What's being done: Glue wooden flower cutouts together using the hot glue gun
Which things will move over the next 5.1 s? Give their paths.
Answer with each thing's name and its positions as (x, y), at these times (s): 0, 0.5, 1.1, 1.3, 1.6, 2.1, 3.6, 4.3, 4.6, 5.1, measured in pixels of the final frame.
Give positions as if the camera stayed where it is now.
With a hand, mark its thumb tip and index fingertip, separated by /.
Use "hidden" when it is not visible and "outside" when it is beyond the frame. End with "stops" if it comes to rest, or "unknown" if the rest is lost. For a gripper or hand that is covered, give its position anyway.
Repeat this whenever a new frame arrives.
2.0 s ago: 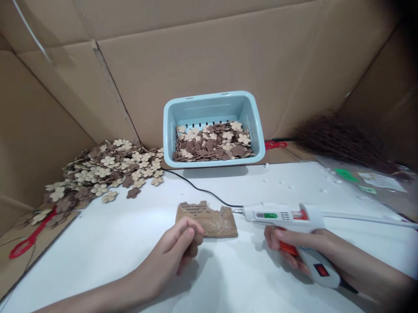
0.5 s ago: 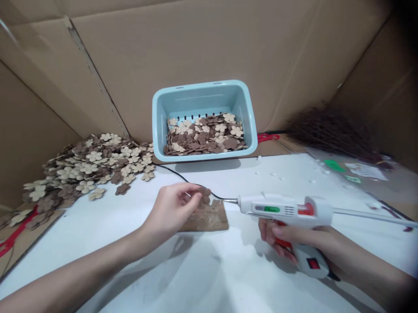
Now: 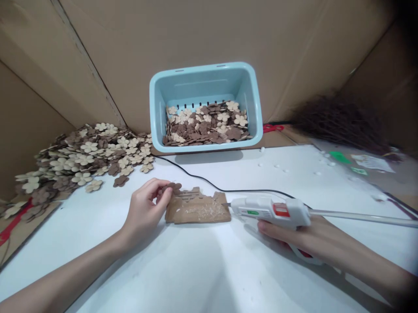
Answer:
white hot glue gun: (274, 213) (288, 207) (292, 196) (293, 196) (293, 197) (309, 201) (318, 188) (311, 190) (313, 190) (308, 190)
brown wooden flower cutout: (174, 188) (177, 189) (162, 182) (164, 183) (148, 182) (173, 179) (224, 261) (228, 273) stops
torn cardboard scrap: (199, 208) (199, 208) (199, 208) (199, 208) (199, 208) (199, 208) (199, 208) (199, 208) (208, 192) (206, 191)
left hand: (171, 190)/(175, 188) (173, 191)/(175, 190) (164, 185)/(157, 176) (165, 185)/(164, 179) (151, 181)/(151, 181) (170, 179)/(168, 193) (214, 252)/(218, 238) (202, 217)/(211, 213) (204, 209)/(205, 214) (203, 208)/(202, 214)
right hand: (256, 224)/(285, 244) (263, 214)/(281, 232) (268, 203)/(273, 223) (271, 203)/(274, 223) (270, 206)/(270, 223) (283, 212)/(282, 230) (286, 194)/(281, 206) (283, 196)/(281, 210) (282, 197)/(280, 209) (279, 199)/(279, 210)

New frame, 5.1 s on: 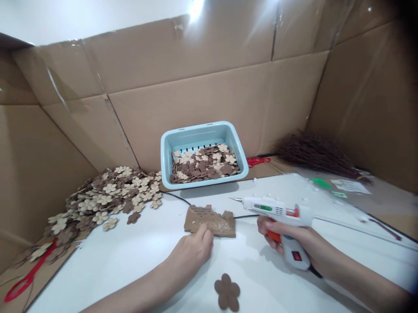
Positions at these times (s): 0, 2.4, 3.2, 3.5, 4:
white hot glue gun: (282, 214) (275, 216) (273, 217) (274, 221) (277, 230)
brown wooden flower cutout: (227, 292) (227, 292) (227, 292) (221, 281) (203, 238)
left hand: (208, 239)/(208, 246) (167, 207)/(174, 207) (215, 262)/(218, 245) (220, 281)/(218, 273) (206, 227)/(209, 228)
right hand: (263, 223)/(267, 234) (255, 222)/(261, 235) (256, 221)/(258, 232) (258, 229)/(261, 238) (257, 238)/(262, 249)

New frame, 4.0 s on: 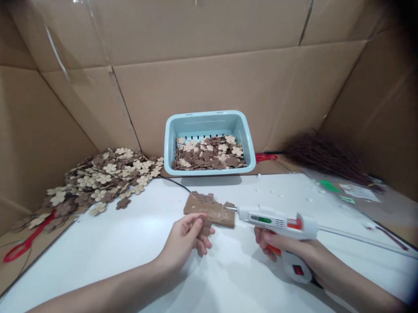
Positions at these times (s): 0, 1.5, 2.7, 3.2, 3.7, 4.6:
white hot glue gun: (283, 226) (270, 239) (271, 239) (276, 231) (272, 221) (272, 220)
brown wooden flower cutout: (204, 225) (214, 225) (213, 226) (208, 246) stops
left hand: (206, 215)/(208, 217) (209, 221)/(212, 233) (209, 223)/(213, 234) (204, 230)/(192, 251) (192, 162)/(191, 159) (204, 250)/(212, 250)
right hand: (260, 231)/(264, 243) (251, 249)/(260, 261) (255, 251)/(266, 266) (261, 246)/(269, 259) (258, 236)/(261, 243) (259, 231)/(262, 239)

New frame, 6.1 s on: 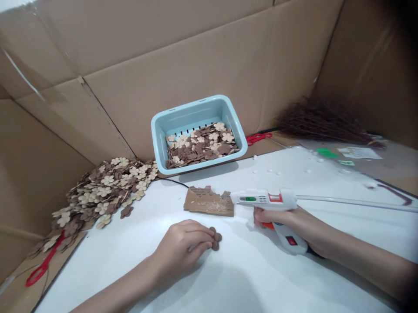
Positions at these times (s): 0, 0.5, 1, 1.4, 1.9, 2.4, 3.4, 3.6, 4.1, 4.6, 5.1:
white hot glue gun: (268, 202) (266, 201) (260, 207) (265, 204) stops
brown wooden flower cutout: (214, 240) (207, 253) (189, 232) (192, 230) (196, 246) (196, 246) (192, 255) (190, 257) (200, 227) stops
brown wooden flower cutout: (214, 237) (205, 254) (188, 233) (192, 229) (196, 244) (196, 244) (192, 253) (190, 255) (200, 226) (200, 226) (200, 229)
left hand: (209, 242)/(219, 251) (202, 256)/(209, 249) (193, 227)/(195, 232) (198, 226)/(204, 232) (200, 216)/(203, 223) (186, 165)/(184, 169) (196, 245)/(203, 248) (197, 241)/(194, 248) (166, 173)/(164, 174) (199, 236)/(207, 218) (205, 232)/(208, 232)
right hand: (257, 216)/(261, 222) (257, 215)/(259, 219) (261, 220)/(270, 223) (260, 213)/(268, 222) stops

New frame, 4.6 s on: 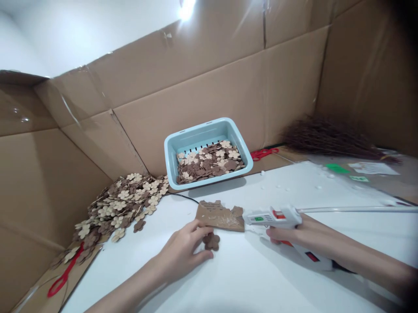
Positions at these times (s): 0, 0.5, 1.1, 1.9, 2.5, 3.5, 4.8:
brown wooden flower cutout: (211, 243) (210, 246) (210, 242) (207, 238) (204, 237) (205, 235) hidden
brown wooden flower cutout: (211, 241) (210, 244) (210, 240) (207, 237) (203, 235) (205, 233) hidden
left hand: (210, 252)/(217, 233) (216, 248)/(219, 248) (213, 245)/(213, 244) (209, 242)/(209, 238) (208, 238)/(210, 238) (203, 222)/(208, 233) (163, 211)/(161, 211)

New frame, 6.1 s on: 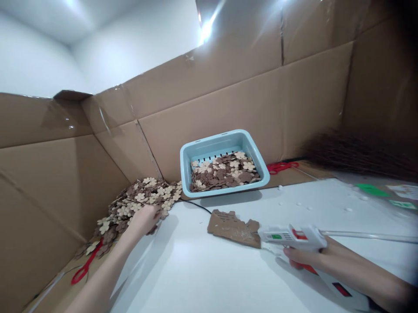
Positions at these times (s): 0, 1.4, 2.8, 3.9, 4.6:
white hot glue gun: hidden (293, 237) (293, 235) (304, 222) (316, 208)
left hand: (157, 211)/(158, 214) (218, 170)/(217, 166) (228, 159)/(228, 157) (210, 183)/(209, 179) (210, 207)/(213, 208)

